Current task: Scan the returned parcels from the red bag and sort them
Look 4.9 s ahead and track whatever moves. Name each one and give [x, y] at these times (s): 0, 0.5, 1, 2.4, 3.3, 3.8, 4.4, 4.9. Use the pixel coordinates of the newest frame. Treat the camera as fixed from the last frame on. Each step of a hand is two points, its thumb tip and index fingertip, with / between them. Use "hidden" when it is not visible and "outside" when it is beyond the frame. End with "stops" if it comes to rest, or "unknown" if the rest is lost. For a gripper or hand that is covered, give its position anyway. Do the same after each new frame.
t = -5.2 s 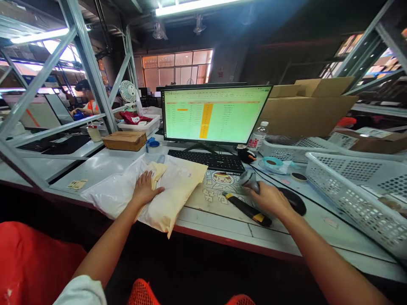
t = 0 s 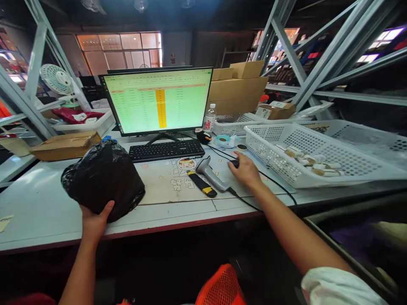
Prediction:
grey barcode scanner: [210, 174] [210, 174] [210, 174] [194, 179] [200, 177] [203, 175] [210, 177] [210, 177]
black computer mouse: [236, 162] [239, 168] [238, 168] [238, 172] stops
black plastic parcel bag: [104, 180] [103, 182] [109, 182] [116, 174] [154, 207] [153, 206] [155, 196] [134, 181]
black and yellow utility knife: [202, 184] [202, 184] [202, 184] [202, 184] [202, 184] [202, 184] [202, 184] [192, 180]
left hand: [113, 200]/[84, 191] [113, 200]/[85, 190] [111, 200]/[92, 193] [109, 193]/[90, 181] [140, 230]/[153, 217] [138, 224]/[152, 208] [143, 217]/[153, 185] [121, 188]/[111, 168]
right hand: [226, 163]/[232, 153] [240, 147]/[244, 148] [230, 156]/[233, 148] [203, 173]/[209, 163] unknown

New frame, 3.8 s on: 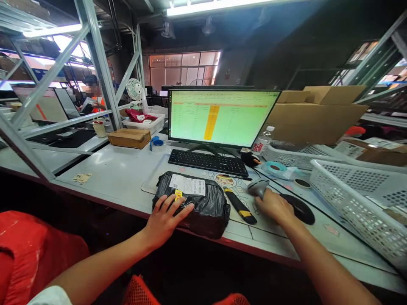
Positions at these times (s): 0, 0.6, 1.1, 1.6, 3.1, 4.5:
black plastic parcel bag: [192, 203] [196, 195] [183, 176] [181, 179] [180, 191] outside
black and yellow utility knife: [240, 206] [240, 206] [231, 197] [180, 157] [240, 207] [240, 207]
brown cardboard box with shipping label: hidden hidden hidden hidden [171, 186] outside
left hand: [176, 213]/[192, 204] [181, 209]/[198, 185] [172, 178]/[167, 160] [162, 178]/[166, 173] [177, 200]/[173, 204] outside
right hand: [257, 194]/[264, 194] [223, 171]/[228, 169] [229, 197]/[229, 188] [192, 166]/[183, 155] [174, 177]/[172, 168] [206, 284]/[205, 303]

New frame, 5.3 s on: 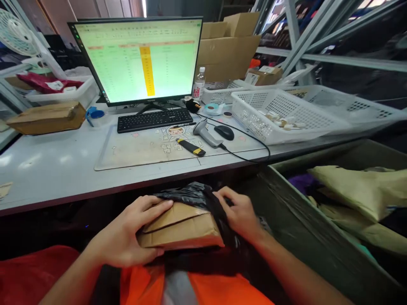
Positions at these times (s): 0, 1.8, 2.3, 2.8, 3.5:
brown cardboard box with shipping label: [181, 227] [130, 155] stops
left hand: [157, 240]/[173, 199] [126, 147]/[124, 130] unknown
right hand: [216, 188]/[219, 199] [334, 151]/[338, 165] unknown

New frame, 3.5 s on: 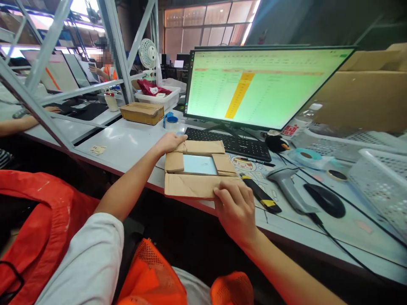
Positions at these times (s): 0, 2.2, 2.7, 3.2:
small white and pink product box: [200, 164] hidden hidden [193, 155]

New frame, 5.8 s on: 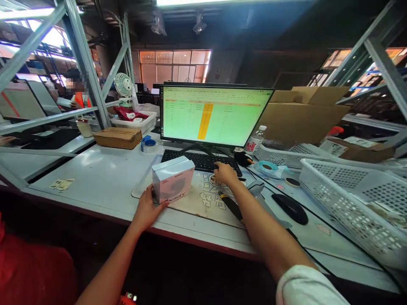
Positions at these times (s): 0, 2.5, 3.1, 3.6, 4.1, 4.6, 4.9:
grey barcode scanner: [257, 191] [256, 197] [257, 197] [257, 198] [253, 190] [189, 185] [207, 178]
white plastic mailer: hidden hidden hidden [168, 198] [182, 202] [180, 202] [178, 205]
right hand: [215, 171]/[213, 165] [261, 204]/[266, 199] [253, 202]/[261, 196] [250, 204]/[260, 201] [250, 196]/[256, 198] [192, 192]/[195, 187] [209, 185]/[212, 186]

